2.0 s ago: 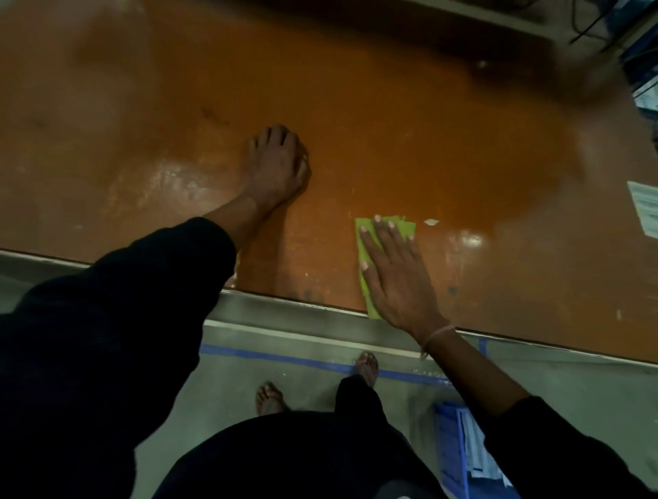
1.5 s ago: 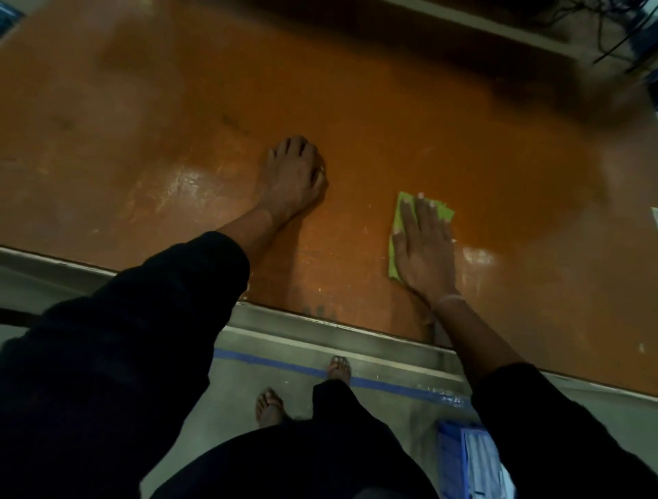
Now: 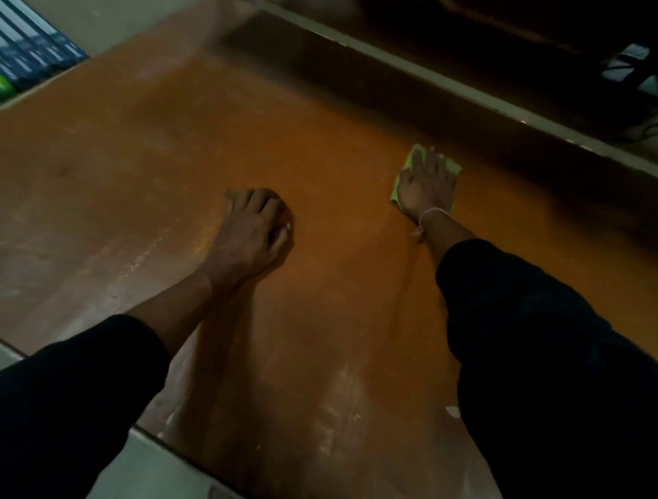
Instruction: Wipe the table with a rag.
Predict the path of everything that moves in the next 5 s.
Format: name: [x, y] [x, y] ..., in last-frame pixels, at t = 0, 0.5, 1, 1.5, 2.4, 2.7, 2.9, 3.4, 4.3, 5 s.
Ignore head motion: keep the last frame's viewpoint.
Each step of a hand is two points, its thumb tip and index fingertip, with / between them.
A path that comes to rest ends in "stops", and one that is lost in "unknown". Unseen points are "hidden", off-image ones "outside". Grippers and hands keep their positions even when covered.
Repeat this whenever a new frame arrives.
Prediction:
yellow-green rag: [425, 177] [404, 177] [359, 236] [343, 280] [254, 374] [268, 345] [257, 305] [294, 227] [333, 136] [311, 169]
left hand: [285, 225]/[278, 212] [287, 224]/[280, 209] [286, 226]/[276, 214] [232, 232]/[233, 213] [195, 233]/[196, 215] [194, 233]/[196, 214] [195, 233]/[198, 215] [186, 198]/[188, 182] [181, 180]/[181, 163] [178, 179]/[176, 165]
right hand: [407, 168]/[421, 151] [384, 169]/[394, 149] [340, 238]/[344, 208] [317, 266]/[345, 242] [229, 356]/[269, 324] [247, 338]/[272, 296] [236, 301]/[255, 263] [275, 224]/[288, 195] [313, 124]/[332, 111] [286, 156]/[307, 140]

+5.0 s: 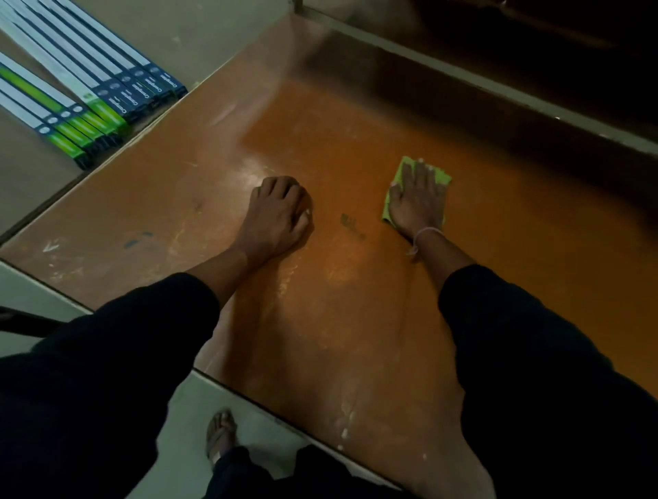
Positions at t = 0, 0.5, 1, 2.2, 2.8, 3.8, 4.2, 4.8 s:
yellow-green rag: [415, 193] [363, 250] [350, 295] [315, 243] [330, 176] [341, 109] [333, 126] [317, 190]
left hand: [308, 211]/[299, 196] [298, 219]/[296, 202] [240, 215]/[242, 199] [223, 206]/[224, 192] [224, 171]/[221, 159] [226, 170]/[224, 155] [225, 170]/[223, 155] [218, 170]/[217, 159]
right hand: [394, 183]/[409, 166] [350, 252]/[355, 220] [332, 289]/[348, 257] [292, 237]/[311, 211] [311, 170]/[325, 150] [323, 103]/[337, 88] [314, 117]/[330, 103] [297, 180]/[319, 162]

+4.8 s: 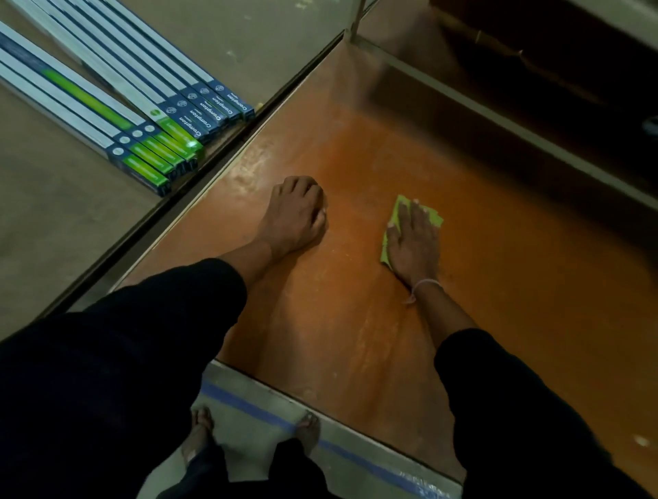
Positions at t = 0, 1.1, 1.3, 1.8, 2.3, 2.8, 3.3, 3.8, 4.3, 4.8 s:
yellow-green rag: [409, 233] [281, 316] [261, 318] [321, 225] [354, 173] [341, 134] [330, 108] [291, 119] [278, 155] [254, 174]
left hand: [323, 211]/[315, 197] [230, 216]/[229, 203] [230, 217]/[230, 204] [240, 212]/[243, 198] [253, 205]/[255, 186] [253, 205]/[255, 187] [255, 203]/[257, 184] [254, 204]/[255, 185] [216, 250]/[215, 228] [197, 277]/[194, 252]
right hand: [394, 224]/[408, 205] [266, 316]/[279, 276] [245, 320]/[254, 279] [305, 223]/[315, 196] [336, 164]/[351, 147] [324, 129]/[330, 111] [314, 99]/[326, 87] [277, 114]/[277, 94] [256, 149]/[263, 126] [229, 169]/[237, 145]

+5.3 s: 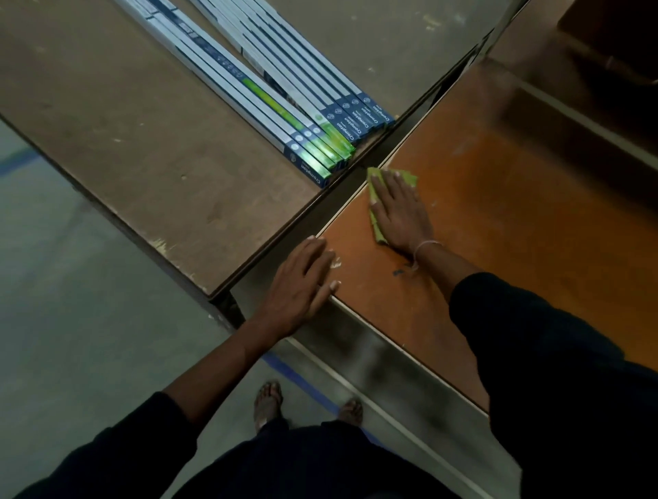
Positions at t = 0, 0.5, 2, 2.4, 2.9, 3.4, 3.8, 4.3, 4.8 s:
yellow-green rag: [391, 201] [362, 233] [386, 301] [392, 300] [406, 310] [521, 408] outside outside outside
left hand: [334, 282]/[329, 251] [329, 306]/[308, 247] [365, 282]/[374, 260] [370, 291]/[379, 265] [390, 282]/[389, 273] [498, 376]/[506, 357] outside outside outside
right hand: [375, 199]/[378, 173] [350, 234]/[349, 202] [390, 290]/[405, 257] [394, 306]/[406, 289] [422, 302]/[428, 299] [549, 402]/[576, 413] outside outside outside

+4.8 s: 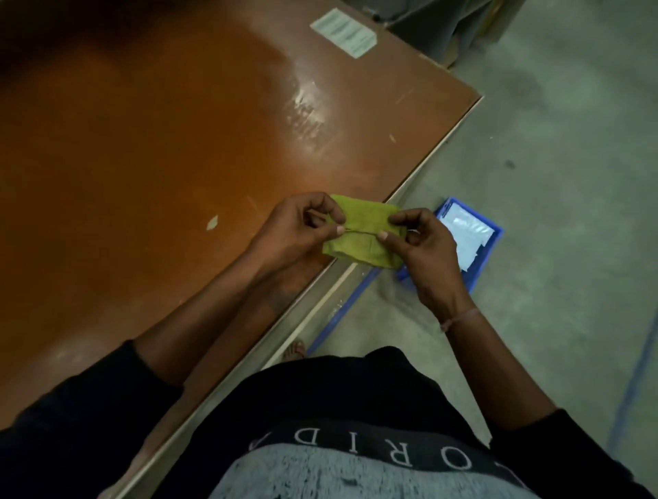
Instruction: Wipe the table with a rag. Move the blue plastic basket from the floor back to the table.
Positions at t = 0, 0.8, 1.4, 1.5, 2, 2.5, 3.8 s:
yellow-green rag: [364, 233] [416, 115] [397, 108] [396, 107] [412, 110] [405, 99] [405, 99]
left hand: [344, 228]/[340, 222] [398, 102]/[401, 98] [386, 101]/[387, 92] [385, 100]/[386, 93] [408, 87]/[408, 82] [547, 145]/[548, 141] [432, 233]/[438, 222]
right hand: [382, 235]/[395, 224] [439, 119]/[446, 113] [406, 115]/[409, 103] [406, 117]/[408, 106] [433, 111]/[437, 98] [573, 165]/[577, 162] [480, 264]/[485, 264]

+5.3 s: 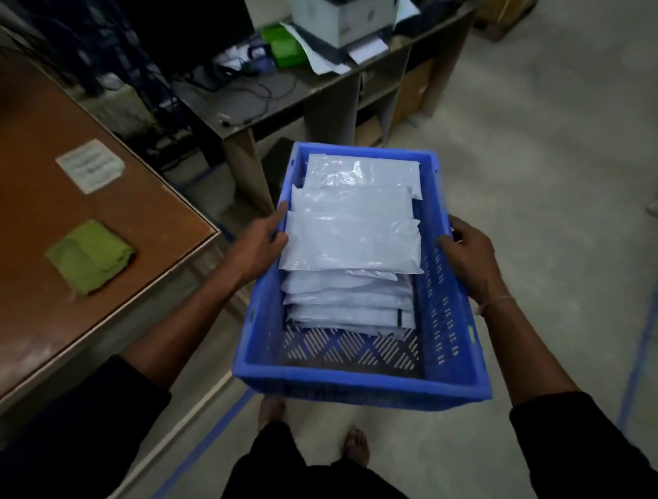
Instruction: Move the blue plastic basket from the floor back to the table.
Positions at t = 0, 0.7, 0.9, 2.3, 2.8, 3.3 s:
blue plastic basket of white packets: [360, 273] [285, 171] [220, 141] outside outside outside
left hand: [284, 231]/[283, 199] [123, 96]/[117, 72] [35, 77]/[26, 45] outside outside outside
right hand: [444, 241]/[433, 227] [376, 60]/[365, 58] [304, 23]/[298, 29] outside outside outside

